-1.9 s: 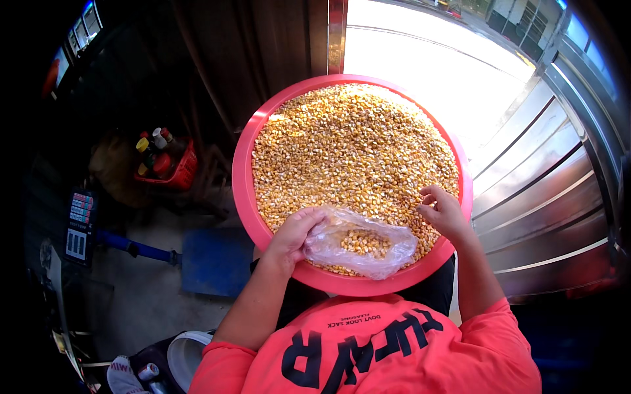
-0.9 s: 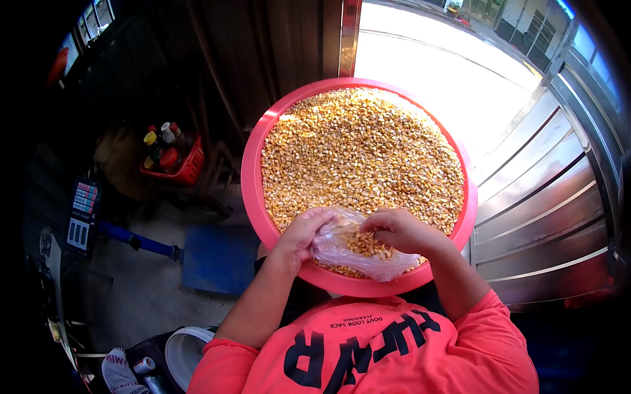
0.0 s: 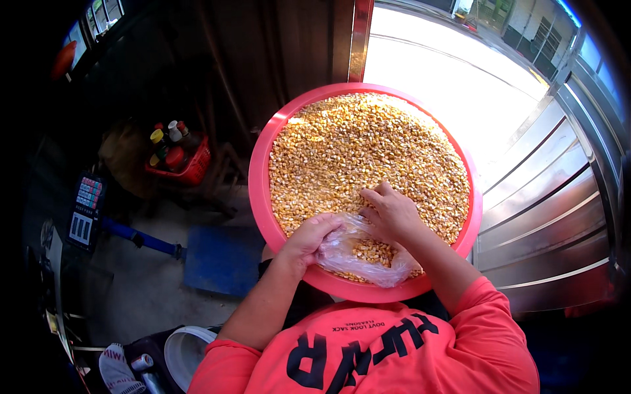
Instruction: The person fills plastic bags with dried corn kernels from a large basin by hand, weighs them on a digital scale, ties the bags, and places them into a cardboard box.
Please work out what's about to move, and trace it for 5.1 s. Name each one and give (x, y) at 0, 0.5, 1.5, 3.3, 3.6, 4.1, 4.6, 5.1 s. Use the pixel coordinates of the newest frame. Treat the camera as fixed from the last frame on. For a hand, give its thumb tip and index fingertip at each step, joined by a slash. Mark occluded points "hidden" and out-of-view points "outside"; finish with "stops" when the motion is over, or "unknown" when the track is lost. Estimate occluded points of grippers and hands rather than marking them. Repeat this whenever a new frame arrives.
left hand: (341, 218)/(347, 221) (339, 218)/(345, 221) (338, 218)/(345, 218) (328, 212)/(334, 215) stops
right hand: (368, 211)/(368, 194) (374, 203)/(376, 200) (410, 220)/(410, 211) (412, 217)/(409, 210) (424, 205)/(432, 191) (399, 199)/(395, 190) (363, 244)/(352, 236) (423, 228)/(417, 222)

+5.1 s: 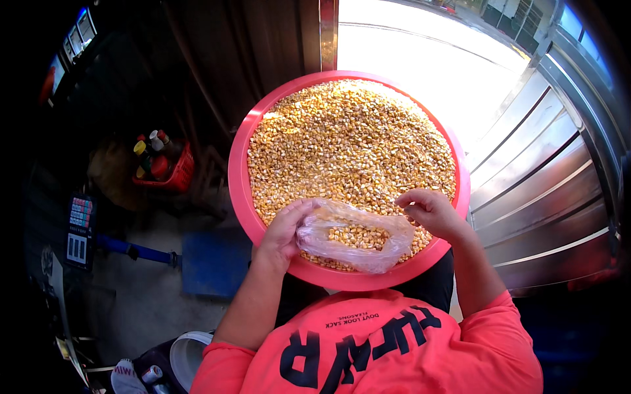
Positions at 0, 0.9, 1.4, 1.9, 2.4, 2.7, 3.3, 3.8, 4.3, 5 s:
clear plastic bag of corn kernels: (355, 236) (357, 237) (353, 235) (354, 238) (355, 237) (344, 243) (355, 237) (355, 237) (344, 242) (354, 236)
right hand: (409, 210)/(402, 205) (377, 201)/(371, 193) (371, 213)/(361, 203) (382, 209)/(384, 189) (367, 204)/(363, 199) (348, 233)/(340, 226) (417, 212)/(418, 200) (378, 199)/(374, 191) (344, 234)/(334, 225) (412, 200)/(417, 189)

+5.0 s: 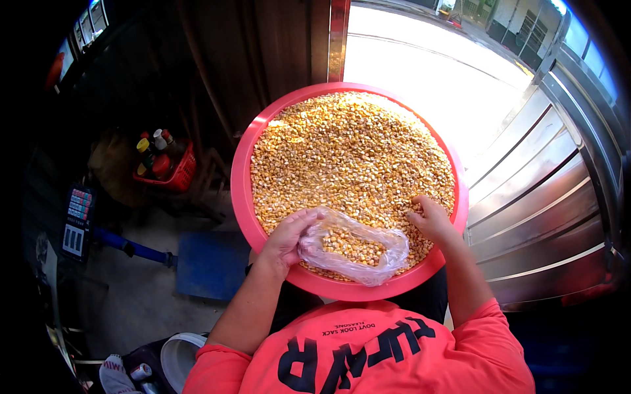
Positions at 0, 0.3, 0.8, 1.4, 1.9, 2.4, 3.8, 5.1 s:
right hand: (411, 214)/(416, 203) (389, 212)/(383, 199) (360, 231)/(350, 224) (416, 214)/(418, 208) (376, 214)/(374, 206) (372, 237)/(360, 232) (381, 213)/(376, 207) (368, 205)/(362, 198)

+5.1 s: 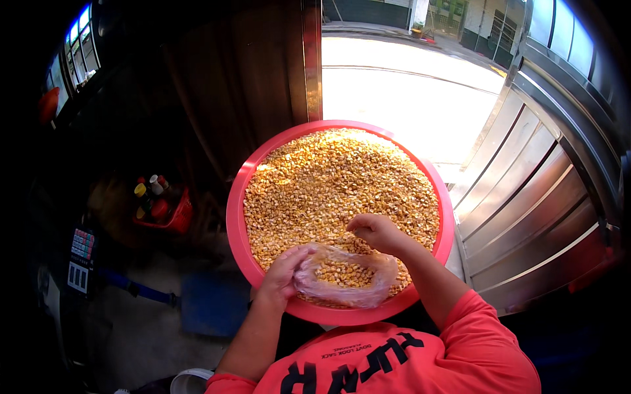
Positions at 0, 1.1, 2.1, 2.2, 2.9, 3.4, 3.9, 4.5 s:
clear plastic bag of corn kernels: (345, 276) (341, 277) (342, 277) (342, 278) (352, 275) (364, 274) (370, 273) (352, 295)
left hand: (306, 250)/(312, 251) (306, 248)/(313, 250) (304, 248)/(312, 249) (303, 248)/(309, 250) (299, 243)/(303, 246) (308, 219)/(311, 221) (318, 220)/(320, 212) (253, 189)/(270, 202)
right hand: (355, 236)/(349, 230) (347, 247)/(343, 239) (363, 259)/(359, 246) (375, 260)/(379, 242) (394, 238)/(394, 242) (423, 209)/(418, 211) (436, 205)/(433, 215) (442, 209)/(420, 199)

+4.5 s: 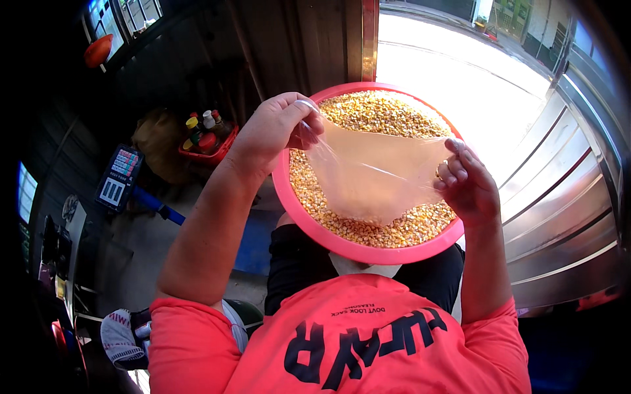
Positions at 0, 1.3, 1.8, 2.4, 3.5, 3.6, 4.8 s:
clear plastic bag of corn kernels: (373, 177) (240, 207) (227, 233) (239, 244) stops
left hand: (306, 102)/(318, 114) (194, 140)/(202, 123) (205, 211)/(205, 207) (234, 229)/(235, 227) (286, 246)/(285, 234) (270, 239)/(262, 225) (281, 279)/(290, 287)
right hand: (466, 153)/(447, 141) (371, 218)/(364, 215) (390, 217)/(384, 216) (393, 216)/(388, 215) stops

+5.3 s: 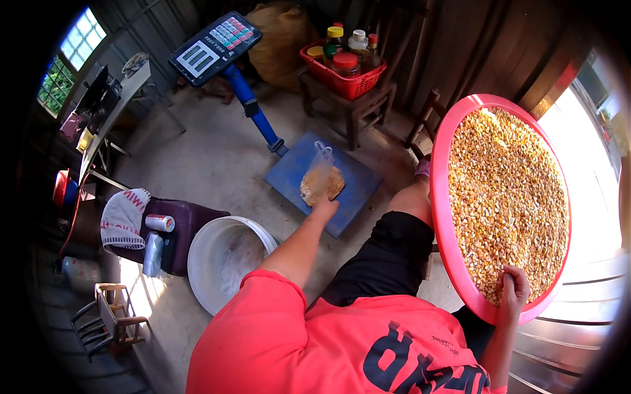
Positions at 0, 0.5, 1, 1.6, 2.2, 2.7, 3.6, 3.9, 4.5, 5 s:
clear plastic bag of corn kernels: (321, 180) (328, 180) (322, 178) (372, 181) (595, 304) (577, 318) (565, 318) (562, 309) (550, 322) (560, 325)
left hand: (336, 202)/(329, 197) (327, 153)/(310, 141) (321, 152)/(322, 152) (347, 78)/(356, 81) unknown
right hand: (508, 273)/(506, 269) (508, 276)/(505, 273) (506, 276)/(504, 271) (499, 272)/(497, 267) (499, 267)/(506, 257) (559, 277)/(568, 247) (562, 263)/(558, 255) (568, 272)/(564, 263) (543, 271)/(542, 264) (560, 281)/(555, 265)

